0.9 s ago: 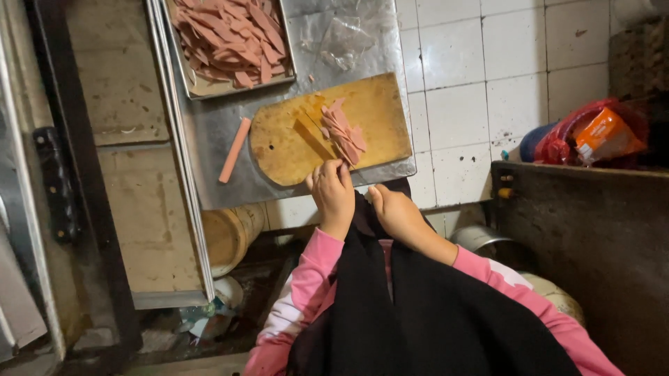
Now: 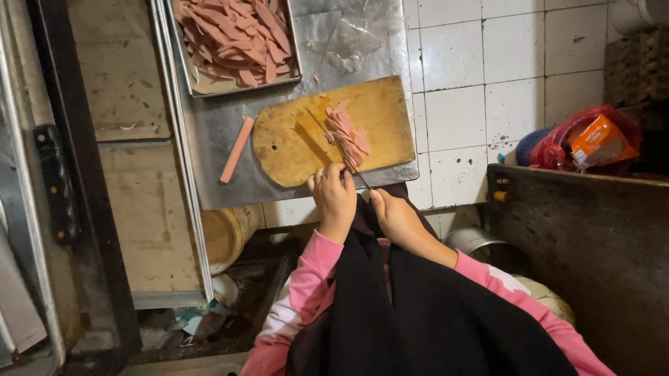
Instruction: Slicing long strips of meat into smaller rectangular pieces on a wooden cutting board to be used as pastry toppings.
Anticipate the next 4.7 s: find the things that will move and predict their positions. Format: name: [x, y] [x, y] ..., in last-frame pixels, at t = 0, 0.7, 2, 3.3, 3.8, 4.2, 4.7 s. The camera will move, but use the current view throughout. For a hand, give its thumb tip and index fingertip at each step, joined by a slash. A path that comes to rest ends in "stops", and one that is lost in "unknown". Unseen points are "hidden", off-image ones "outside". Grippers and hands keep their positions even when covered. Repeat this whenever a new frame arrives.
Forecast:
kitchen knife: [343, 155] [337, 151] [332, 181] [333, 167] [331, 165] [323, 155] [323, 159]
long pink sausage strip: [237, 149] [237, 149] [264, 149] [310, 141] stops
left hand: [347, 170]/[345, 168] [347, 170]/[345, 169] [267, 141]/[236, 121] [314, 150]/[297, 130] stops
right hand: [373, 192]/[372, 204] [368, 191]/[374, 201] [363, 200]/[364, 214] [364, 201]/[366, 209] [362, 198]/[365, 205] [349, 188]/[358, 196] [351, 191]/[359, 201]

